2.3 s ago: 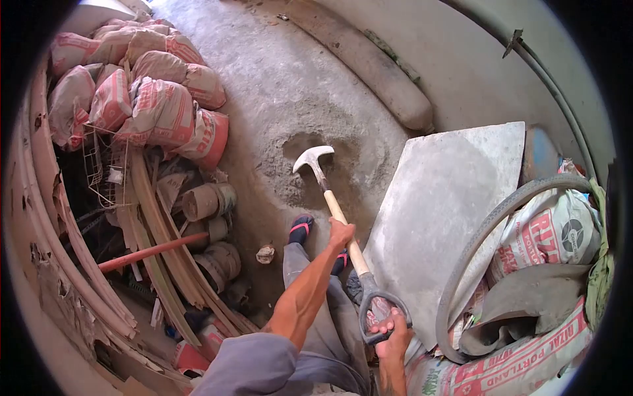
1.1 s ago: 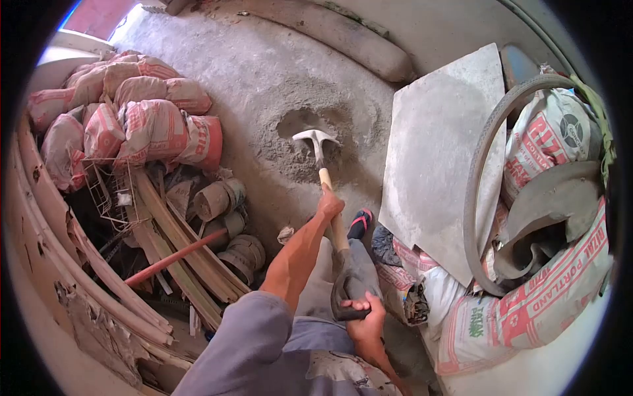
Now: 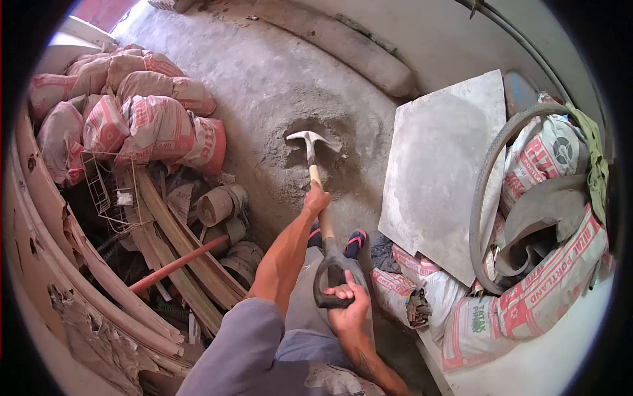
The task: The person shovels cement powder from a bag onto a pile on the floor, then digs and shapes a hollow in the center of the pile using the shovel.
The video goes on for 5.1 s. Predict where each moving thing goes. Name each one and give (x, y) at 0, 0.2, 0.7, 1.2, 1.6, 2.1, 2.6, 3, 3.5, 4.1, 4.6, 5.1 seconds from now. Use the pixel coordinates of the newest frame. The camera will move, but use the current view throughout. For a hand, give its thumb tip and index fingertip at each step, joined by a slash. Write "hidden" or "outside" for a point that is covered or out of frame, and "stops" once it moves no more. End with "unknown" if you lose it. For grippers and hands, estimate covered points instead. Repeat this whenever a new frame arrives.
shovel with wooden shaft and black D-grip: (318, 193) (309, 201) (330, 213) (326, 208) (310, 211) (287, 199) (289, 165) (275, 192) (302, 215) (291, 204) (264, 219) (288, 207)
left hand: (327, 196)/(313, 184) (320, 208)/(303, 196) (346, 225)/(325, 211) (338, 217)/(330, 210) (322, 224)/(306, 217) (308, 204)/(303, 200) (305, 167)/(307, 165) (289, 194)/(294, 193) (323, 215)/(330, 216) (316, 206)/(314, 205) (288, 225)/(293, 229) (313, 197)/(314, 199)
right hand: (353, 286)/(349, 274) (350, 296)/(347, 288) (393, 319)/(390, 310) (363, 313)/(359, 309) (292, 341)/(304, 302) (292, 302)/(316, 272) (265, 233)/(286, 202) (264, 293)/(266, 258) (345, 333)/(324, 299) (294, 299)/(287, 266) (247, 296)/(257, 266) (271, 258)/(293, 236)

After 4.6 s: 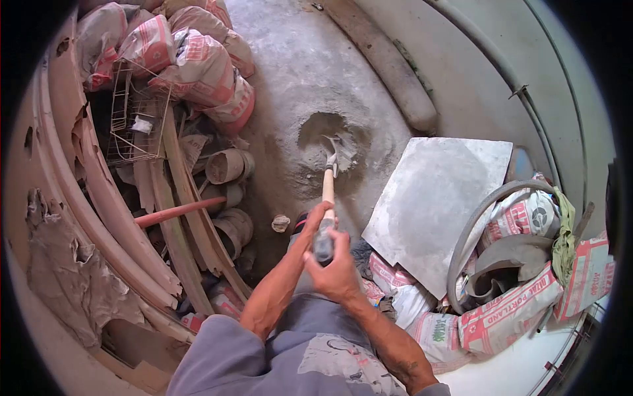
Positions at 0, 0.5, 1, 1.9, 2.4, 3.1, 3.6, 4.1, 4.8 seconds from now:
shovel with wooden shaft and black D-grip: (328, 191) (344, 188) (341, 168) (354, 193) (376, 190) (347, 160) (347, 189) (389, 189) (420, 173)
left hand: (333, 204)/(333, 208) (349, 188)/(349, 189) (348, 169)/(348, 171) (359, 208)/(362, 214) (383, 200)/(384, 205) (348, 169)/(347, 171) (355, 202)/(358, 203) (418, 198)/(417, 210) (442, 177)/(433, 176)
right hand: (313, 251)/(334, 227) (358, 221)/(371, 210) (377, 206)/(384, 198) (374, 287)/(366, 263) (399, 278)/(394, 255) (332, 210)/(347, 192) (377, 268)/(366, 253) (454, 250)/(438, 245) (476, 220)/(473, 214)

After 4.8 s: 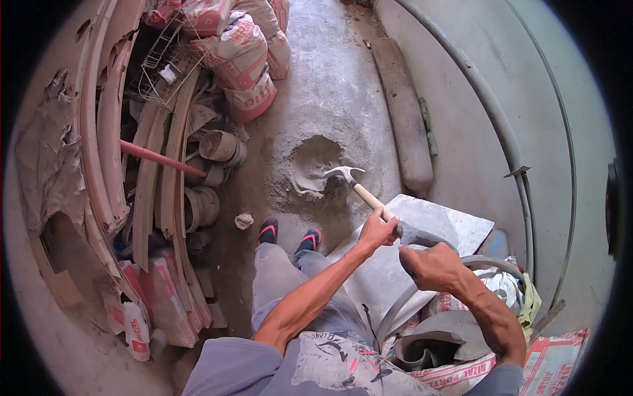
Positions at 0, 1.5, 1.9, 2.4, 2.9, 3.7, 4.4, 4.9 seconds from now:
shovel with wooden shaft and black D-grip: (373, 202) (365, 234) (359, 240) (365, 281) (439, 262) (449, 222) (454, 215) (436, 147)
left hand: (397, 218)/(391, 216) (221, 277)/(225, 276) (205, 258)/(209, 258) (196, 249)/(200, 248) (195, 263)/(199, 264) (208, 285)/(211, 283) (215, 285)/(218, 284) (210, 302)/(213, 302)
right hand: (414, 264)/(413, 257) (416, 257)/(426, 243) (466, 276)/(466, 268) (491, 289)/(492, 275) (529, 264)/(525, 257) (500, 228)/(497, 229) (488, 214)/(486, 216) (450, 162)/(453, 155)

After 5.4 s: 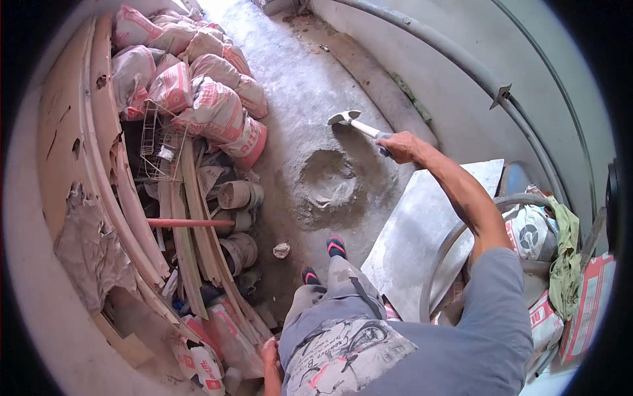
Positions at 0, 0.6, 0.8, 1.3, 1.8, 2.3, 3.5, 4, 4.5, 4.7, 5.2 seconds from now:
shovel with wooden shaft and black D-grip: (364, 128) (367, 171) (361, 183) (351, 207) (387, 196) (369, 191) (385, 230) (360, 237) (378, 226) (381, 211) (357, 194)
left hand: (271, 338)/(274, 336) (258, 338)/(261, 336) (260, 343)/(263, 340) (259, 345)/(261, 343) (256, 340)/(259, 337) (256, 338)/(258, 336) (257, 340)/(260, 338) (254, 337)/(257, 335) (256, 337)/(259, 335) (255, 335)/(258, 332) (258, 343)/(261, 340)
right hand: (391, 151)/(378, 142) (391, 186)/(386, 177) (380, 195)/(380, 188) (362, 199)/(369, 198) (434, 169)/(443, 170) (383, 199)/(389, 191) (445, 195)/(449, 215) (370, 206)/(384, 214) (437, 181)/(441, 194) (423, 174)/(435, 175) (361, 194)/(375, 185)

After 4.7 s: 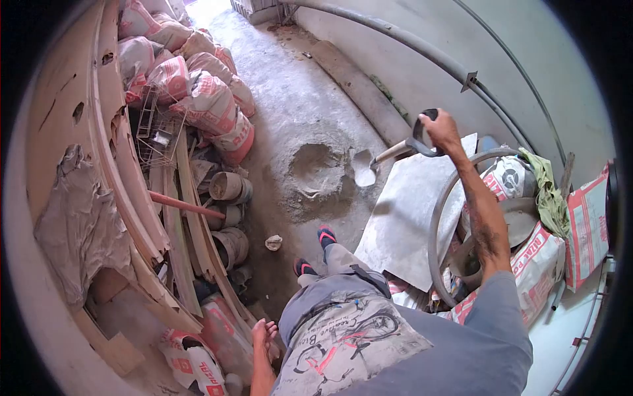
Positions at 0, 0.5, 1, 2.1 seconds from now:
shovel with wooden shaft and black D-grip: (392, 152) (366, 146) (376, 157) (390, 192)
right hand: (422, 116)/(430, 119) (371, 144)/(381, 138) (396, 127)/(405, 132) (433, 149)/(435, 162)

